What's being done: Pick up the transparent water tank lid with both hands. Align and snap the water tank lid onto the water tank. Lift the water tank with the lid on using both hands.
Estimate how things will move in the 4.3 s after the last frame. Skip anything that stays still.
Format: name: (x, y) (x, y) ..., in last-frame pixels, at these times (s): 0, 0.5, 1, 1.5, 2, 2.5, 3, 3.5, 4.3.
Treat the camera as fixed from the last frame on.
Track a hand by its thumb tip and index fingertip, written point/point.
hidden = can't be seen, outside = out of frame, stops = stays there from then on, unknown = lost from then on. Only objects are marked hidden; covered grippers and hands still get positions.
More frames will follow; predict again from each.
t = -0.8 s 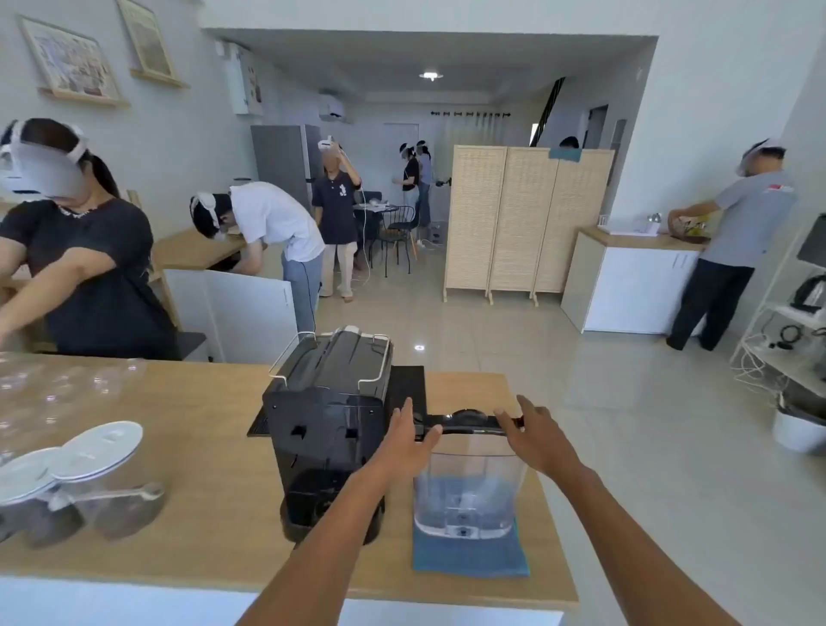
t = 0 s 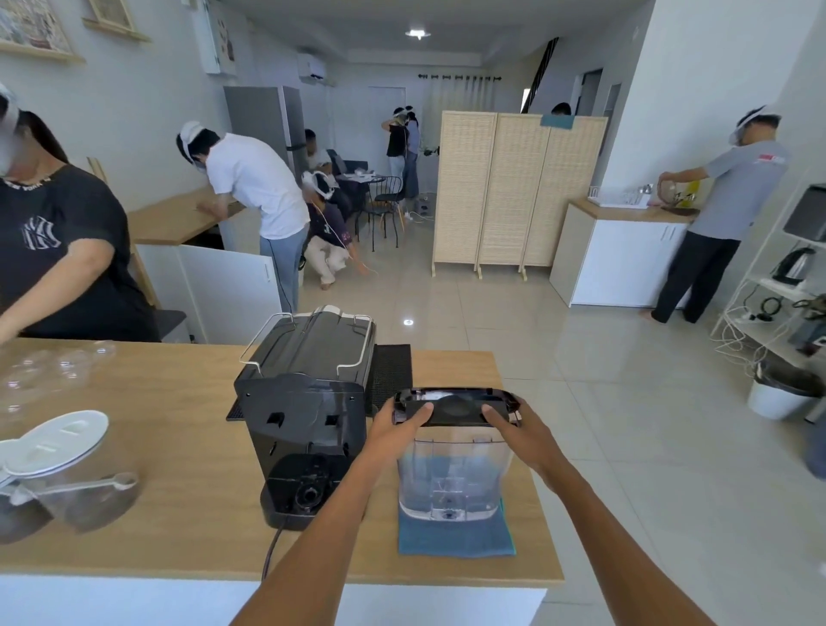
transparent water tank: (450, 469) (450, 469) (450, 469) (450, 469) (457, 480) (426, 479) (314, 467) (275, 442) (281, 454)
black water tank lid: (456, 405) (457, 400) (458, 405) (457, 417) (460, 421) (424, 416) (309, 401) (275, 376) (280, 396)
left hand: (431, 403)/(401, 395) (446, 400)/(419, 375) (428, 387)/(409, 367) (437, 438)/(397, 390) (443, 434)/(398, 392) (402, 434)/(345, 392) (269, 417)/(227, 384) (236, 385)/(205, 353) (254, 414)/(221, 378)
right hand: (484, 406)/(495, 396) (484, 397)/(506, 377) (496, 386)/(510, 373) (487, 432)/(516, 396) (490, 436)/(515, 402) (459, 432)/(487, 389) (338, 418)/(389, 370) (291, 398)/(352, 360) (288, 414)/(353, 384)

